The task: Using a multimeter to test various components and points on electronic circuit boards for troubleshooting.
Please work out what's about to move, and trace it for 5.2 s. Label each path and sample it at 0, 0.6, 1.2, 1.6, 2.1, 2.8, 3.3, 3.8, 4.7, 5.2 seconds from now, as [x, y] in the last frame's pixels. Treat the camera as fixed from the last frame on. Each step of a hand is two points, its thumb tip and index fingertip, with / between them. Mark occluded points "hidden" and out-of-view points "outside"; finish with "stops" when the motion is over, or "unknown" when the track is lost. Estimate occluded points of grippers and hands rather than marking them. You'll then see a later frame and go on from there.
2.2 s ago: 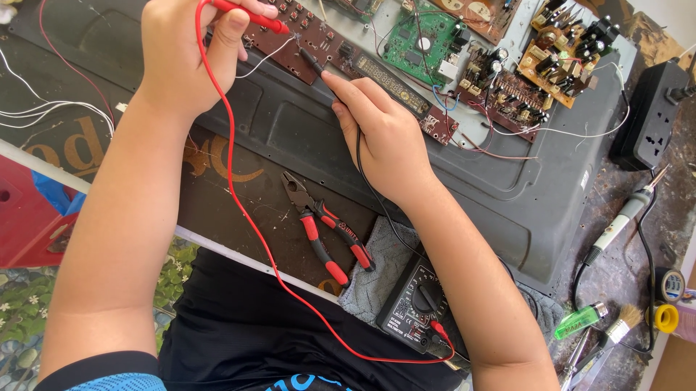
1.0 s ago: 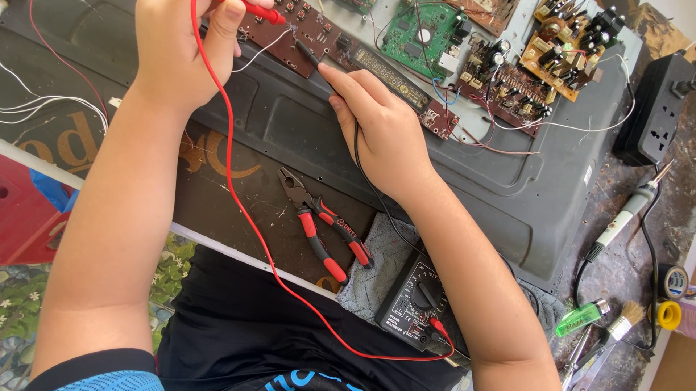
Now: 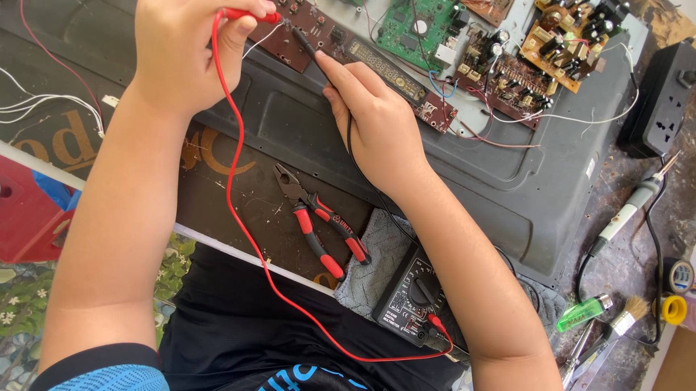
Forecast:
red multimeter probe: [250, 15] [276, 18] [281, 19] stops
black multimeter probe: [311, 51] [329, 45] [334, 53] [330, 52] [328, 49] [322, 47] [321, 45] [321, 43] [454, 37] [524, 8]
left hand: [249, 7]/[268, 8] [283, 16]/[295, 4] [283, 13]/[296, 5] [285, 14]/[297, 1] [285, 6]/[299, 5] [286, 10]/[298, 13] [283, 4]/[296, 12] [280, 5]/[295, 11] [282, 14]/[297, 6] [273, 8]/[289, 4]
right hand: [333, 88]/[322, 56] [343, 82]/[337, 47] [343, 88]/[335, 83] [356, 93]/[324, 68] [346, 88]/[326, 63] [359, 103]/[324, 65] [363, 101]/[321, 64] [362, 98]/[320, 62] [491, 54]/[457, 44] [562, 37]/[524, 12]

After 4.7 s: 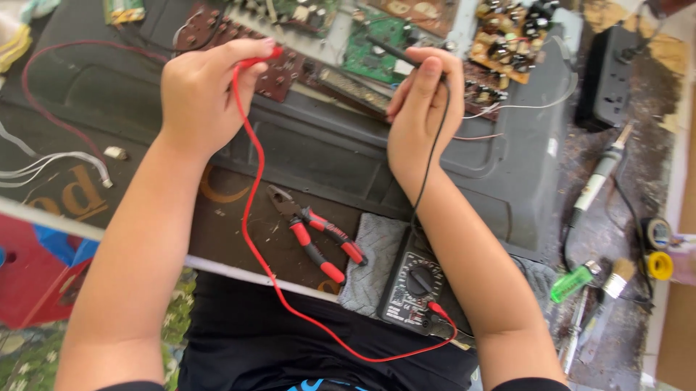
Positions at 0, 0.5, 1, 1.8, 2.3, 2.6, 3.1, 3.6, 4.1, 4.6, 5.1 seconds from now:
red multimeter probe: [257, 60] [257, 57] [265, 42] [349, 12] [326, 13] [328, 27] [356, 46] [372, 78] [394, 88] [388, 72] [373, 53]
black multimeter probe: [403, 56] [456, 26] [431, 25] [465, 28] [409, 55] [385, 66] [455, 75] [446, 72] [445, 75] stops
left hand: [259, 58]/[270, 49] [250, 54]/[263, 49] [262, 43]/[277, 27] [349, 9]/[359, 8] outside/[333, 12] outside/[335, 20] [363, 34]/[363, 46] [382, 86]/[385, 78] [391, 96]/[392, 96] [386, 59]/[388, 53] [355, 27]/[358, 23]
right hand: [435, 66]/[408, 61] [489, 44]/[457, 29] [441, 36]/[439, 20] [469, 34]/[461, 26] [433, 49]/[411, 52] [399, 52]/[385, 64] [500, 39]/[461, 67] [483, 32]/[456, 71] [484, 31]/[468, 70] stops

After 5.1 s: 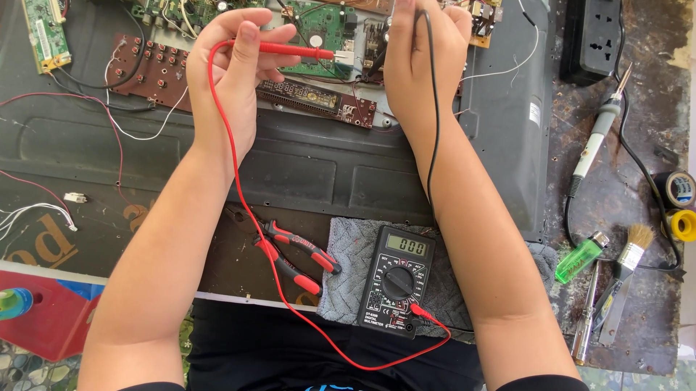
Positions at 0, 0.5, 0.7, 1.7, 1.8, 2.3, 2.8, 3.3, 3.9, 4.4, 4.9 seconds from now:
red multimeter probe: [289, 50] [317, 84] [329, 93] [335, 95] [335, 96] [336, 95] [337, 96] [331, 93] [330, 90] stops
left hand: [251, 28]/[269, 20] [313, 73]/[316, 61] [335, 93]/[338, 81] [338, 96]/[343, 83] [339, 97]/[344, 85] [341, 96]/[344, 85] [340, 96]/[344, 85] [332, 93]/[339, 81] [330, 89]/[337, 79] stops
right hand: [412, 2]/[405, 45] [410, 4]/[402, 44] [404, 4]/[388, 37] [411, 4]/[404, 45] [412, 5]/[402, 44] [419, 1]/[401, 37] [420, 2]/[401, 36] [413, 4]/[397, 36] [419, 3]/[402, 35] [424, 4]/[409, 41] [428, 2]/[412, 36]

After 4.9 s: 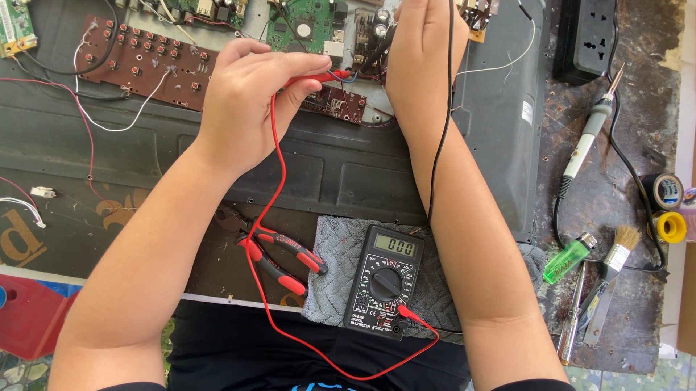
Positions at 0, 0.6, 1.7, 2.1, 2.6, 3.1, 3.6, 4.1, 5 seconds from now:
right hand: outside/[406, 26] outside/[408, 29] outside/[430, 35] outside/[429, 36] outside/[430, 38] [417, 2]/[426, 38] outside/[424, 39] [417, 3]/[425, 41] [407, 24]/[418, 54]

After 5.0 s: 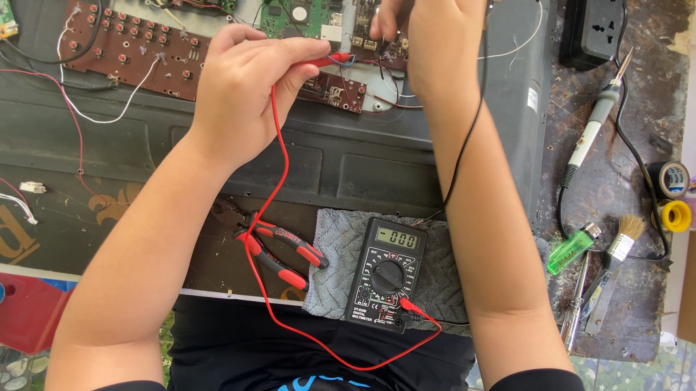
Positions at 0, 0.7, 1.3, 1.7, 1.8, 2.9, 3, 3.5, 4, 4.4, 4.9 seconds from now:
red multimeter probe: [318, 62] [314, 61] [312, 60] [310, 59] [310, 60] [314, 59] [317, 58] [319, 57] [318, 62] [315, 67] [299, 52]
black multimeter probe: [389, 27] [370, 43] [368, 46] [367, 52] [368, 53] [359, 67] [361, 67] [390, 40] [426, 4] outside outside
left hand: [312, 59]/[321, 51] [311, 59]/[319, 49] [310, 58]/[318, 48] [308, 56]/[316, 47] [307, 55]/[317, 47] [309, 58]/[318, 45] [310, 57]/[318, 44] [311, 55]/[319, 47] [318, 61]/[321, 55] [323, 69]/[323, 60] [304, 55]/[304, 44]
right hand: [407, 2]/[419, 35] [365, 58]/[353, 58] [369, 58]/[367, 60] [368, 64]/[361, 60] [368, 62]/[361, 61] [384, 74]/[383, 79] [382, 78]/[383, 82] [411, 2]/[431, 17] outside outside outside

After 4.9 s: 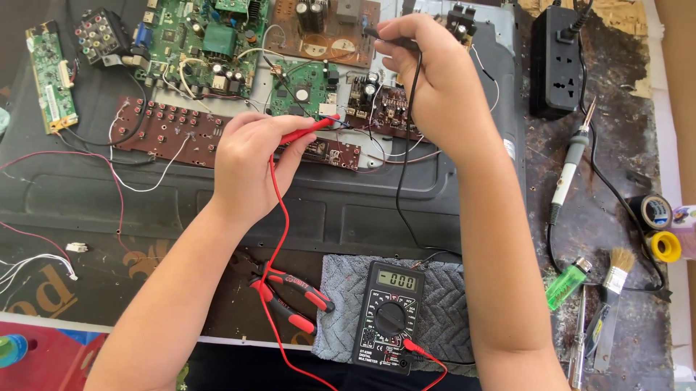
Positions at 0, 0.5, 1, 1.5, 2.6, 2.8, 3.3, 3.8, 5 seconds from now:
red multimeter probe: [306, 130] [295, 121] [290, 114] [290, 117] [289, 118] [288, 117] [287, 119] [236, 85] [262, 55]
black multimeter probe: [396, 40] [383, 47] [379, 53] [380, 52] [379, 52] [379, 52] [390, 50] [389, 52] [386, 56]
left hand: [309, 132]/[310, 125] [297, 123]/[292, 114] [278, 111]/[286, 109] [272, 109]/[283, 112] [270, 109]/[282, 112] [269, 109]/[281, 112] [268, 111]/[278, 112] [221, 94]/[229, 83] [249, 50]/[260, 55]
right hand: [406, 51]/[385, 42] [390, 47]/[380, 40] [385, 53]/[374, 46] [385, 51]/[377, 46] [386, 50]/[377, 49] [388, 49]/[379, 47] [400, 41]/[394, 45] [399, 43]/[394, 39] [387, 54]/[394, 33]

